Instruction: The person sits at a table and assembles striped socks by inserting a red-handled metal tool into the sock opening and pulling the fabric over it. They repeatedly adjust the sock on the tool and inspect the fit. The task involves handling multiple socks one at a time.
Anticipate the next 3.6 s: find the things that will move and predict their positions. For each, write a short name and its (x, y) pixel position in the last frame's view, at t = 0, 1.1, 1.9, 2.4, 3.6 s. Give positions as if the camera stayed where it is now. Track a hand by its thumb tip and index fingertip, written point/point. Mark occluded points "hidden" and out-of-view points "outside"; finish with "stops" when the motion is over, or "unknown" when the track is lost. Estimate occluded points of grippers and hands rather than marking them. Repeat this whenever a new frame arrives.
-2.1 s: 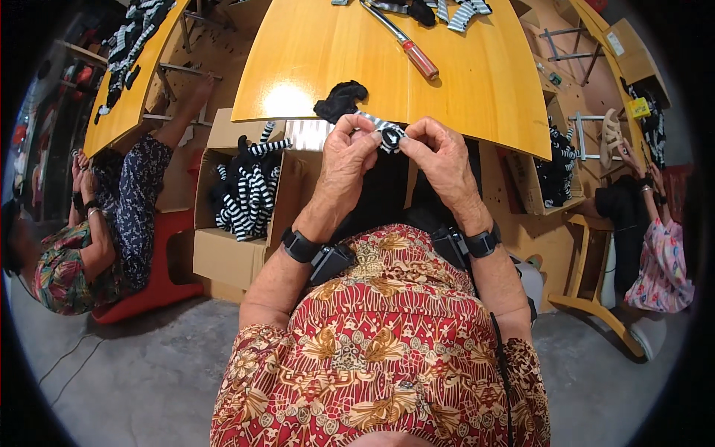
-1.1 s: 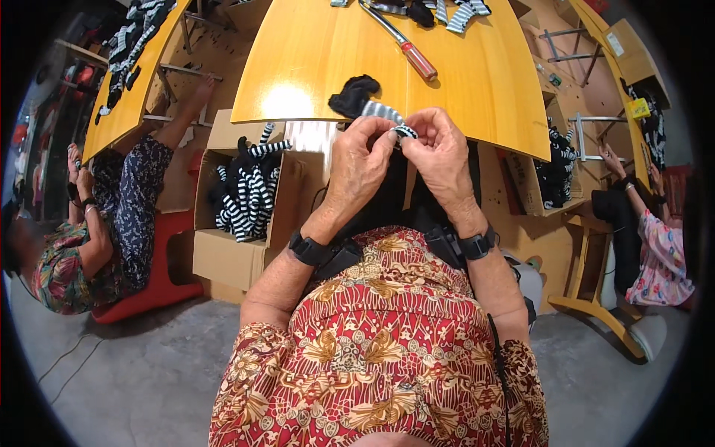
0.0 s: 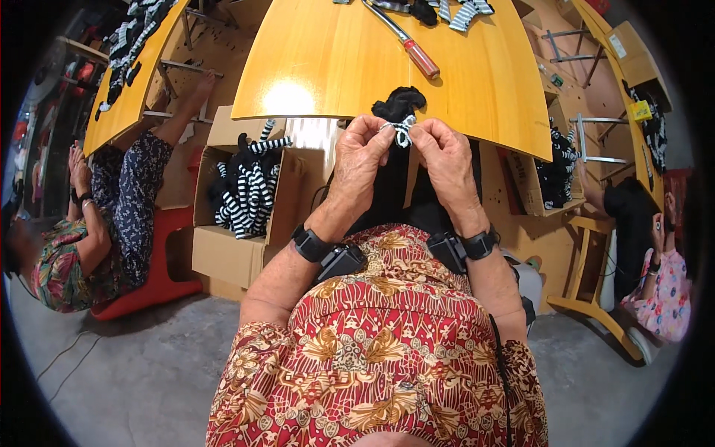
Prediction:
black-and-white striped sock with black foot: (401, 117) (403, 127) (407, 134) (418, 141) (420, 137)
left hand: (393, 127)/(390, 130) (391, 131)/(384, 136) (397, 139)/(393, 136) (401, 138)/(397, 144) (407, 137)/(404, 136)
right hand: (414, 128)/(413, 141) (412, 131)/(410, 140) (419, 135)/(419, 131) (420, 126)/(419, 126) (427, 121)/(426, 123)

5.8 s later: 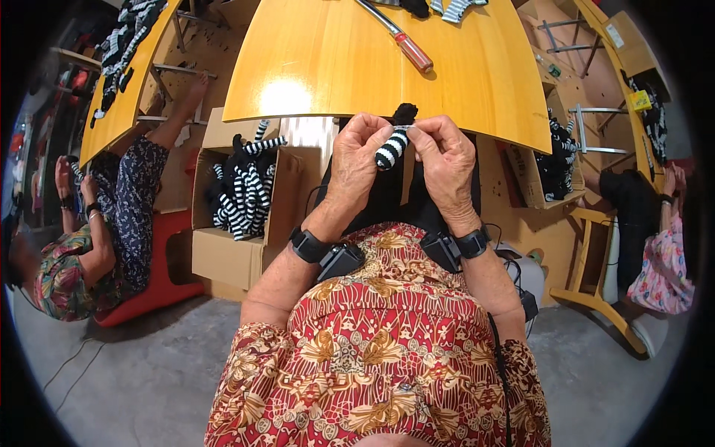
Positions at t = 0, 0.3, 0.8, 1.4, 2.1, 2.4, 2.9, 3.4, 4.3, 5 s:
black-and-white striped sock with black foot: (395, 139) (390, 140) (396, 129) (401, 133) (408, 146) (398, 145) (403, 151) (415, 147) (407, 143) (425, 183)
left hand: (390, 125)/(389, 128) (384, 127)/(383, 131) (382, 120)/(379, 122) (394, 121)/(389, 123) (399, 133)/(396, 132) (391, 126)/(386, 127) (395, 128)/(395, 131) (404, 136)/(409, 137) (398, 132)/(398, 123) (417, 175)/(428, 139)
right hand: (413, 130)/(416, 135) (407, 132)/(412, 134) (405, 123)/(404, 128) (418, 118)/(418, 121) (418, 125)/(415, 126) (413, 123)/(413, 128) (414, 125)/(413, 130) (416, 118)/(417, 130) (410, 119)/(417, 129) (410, 140)/(401, 148)

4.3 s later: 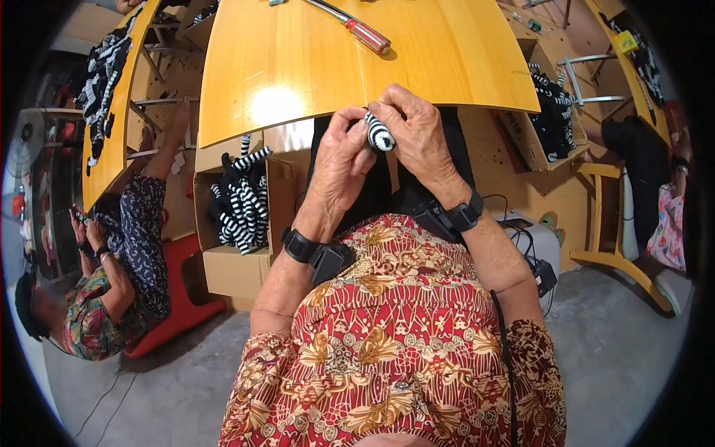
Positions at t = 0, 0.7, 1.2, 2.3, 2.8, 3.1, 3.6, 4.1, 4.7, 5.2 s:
black-and-white striped sock with black foot: (379, 132) (397, 172) (379, 134) (387, 162) (385, 158) (406, 141) (391, 130) (374, 148) (394, 176) (369, 134)
left hand: (366, 123)/(366, 113) (384, 165)/(393, 124) (356, 126)/(368, 103) (378, 139)/(375, 108) (375, 141)/(373, 107) (402, 168)/(388, 99) (373, 124)/(367, 89) (360, 128)/(357, 96) (403, 203)/(380, 89) (342, 127)/(360, 100)
right hand: (376, 106)/(387, 114) (372, 130)/(367, 139) (384, 157)/(375, 115) (386, 135)/(377, 130) (389, 135)/(389, 133) (391, 127)/(392, 124) (386, 150)/(390, 122) (379, 132)/(368, 122) (382, 138)/(374, 128) (369, 147)/(364, 116)

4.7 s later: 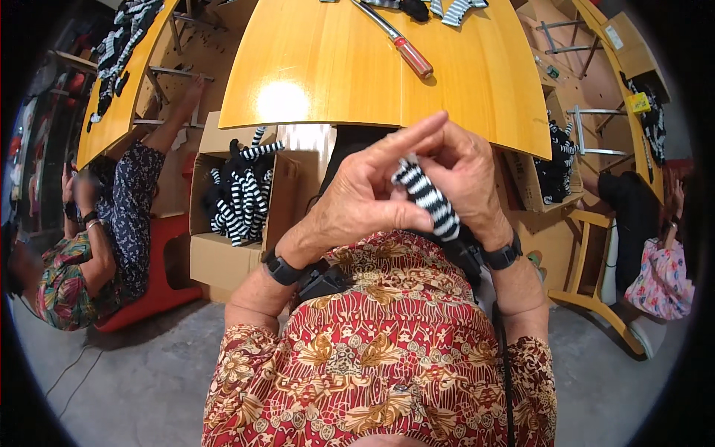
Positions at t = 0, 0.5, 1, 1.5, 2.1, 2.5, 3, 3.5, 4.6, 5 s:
black-and-white striped sock with black foot: (426, 198) (406, 153) (387, 144) (351, 121) (318, 87) (329, 85) (343, 41) (368, 23) (376, 76) (367, 73)
red-handled metal screwdriver: (398, 39) (398, 39) (398, 39) (394, 37) (414, 143) (413, 156) (406, 127) (418, 96) (410, 126) (413, 125)
left hand: (435, 226)/(430, 114) (383, 140)/(399, 118) (387, 139)/(395, 114) (326, 87)/(345, 92) (289, 69)/(307, 68) (296, 63)/(316, 62) (319, 22)/(335, 17) (378, 22)/(397, 16) (346, 15)/(342, 7) (340, 31)/(366, 25)
right hand: (416, 159)/(412, 149) (406, 165)/(406, 135) (391, 145)/(392, 137) (401, 54)/(403, 38) (446, 184)/(440, 146) (435, 193)/(431, 157) (429, 169)/(428, 134) (431, 131)/(430, 99) (422, 161)/(421, 130) (425, 149)/(423, 121)

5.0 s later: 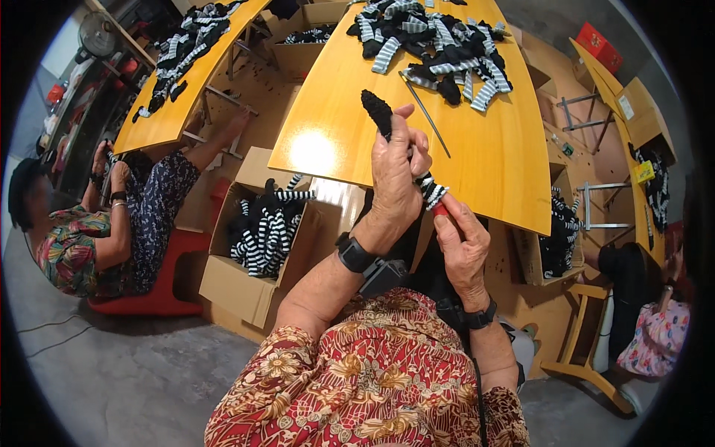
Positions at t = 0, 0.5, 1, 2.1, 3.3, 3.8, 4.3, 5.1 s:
black-and-white striped sock with black foot: (404, 151) (387, 123) (414, 136) (403, 150) (420, 149) (425, 146) (416, 142) (414, 146)
red-handled metal screwdriver: (433, 199) (431, 197) (447, 193) (445, 214) (463, 209) (458, 210) (447, 207) (456, 208)
left hand: (390, 114)/(409, 109) (363, 98)/(371, 83) (401, 108)/(405, 88) (349, 107)/(370, 93) (384, 111)/(394, 95) (401, 119)/(416, 111) (390, 120)/(399, 124) (374, 105)/(381, 93)
right hand: (440, 219)/(442, 197) (443, 231)/(444, 202) (454, 220)/(456, 193) (457, 244)/(459, 214) (474, 239)/(473, 213) (465, 233)/(463, 209) (457, 229)/(456, 205) (464, 231)/(466, 204)

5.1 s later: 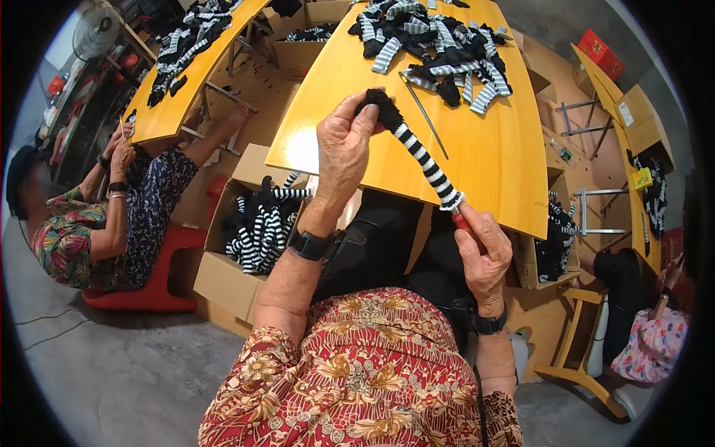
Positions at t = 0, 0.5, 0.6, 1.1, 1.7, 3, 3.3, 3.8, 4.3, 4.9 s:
black-and-white striped sock with black foot: (413, 145) (426, 105) (423, 123) (407, 164) (433, 172) (415, 173) (432, 168) (420, 168) (423, 153) (418, 147)
red-handled metal screwdriver: (454, 208) (458, 180) (457, 197) (446, 233) (460, 236) (458, 230) (459, 228) (454, 227) (447, 215) (442, 212)
left hand: (374, 103)/(382, 93) (396, 129)/(400, 117) (386, 119)/(379, 94) (373, 139)/(376, 120) (394, 136)/(400, 115) (369, 128)/(382, 131) (384, 137)/(394, 136) (379, 125)/(393, 121) (394, 124)/(406, 120) (389, 115)/(405, 111)
right hand: (461, 232)/(463, 205) (462, 208)/(468, 185) (464, 224)/(465, 201) (465, 251)/(453, 228) (477, 245)/(465, 222) (466, 249)/(466, 226) (463, 245)/(466, 222) (456, 244)/(461, 220) (447, 230)/(456, 207) (456, 220)/(446, 198)

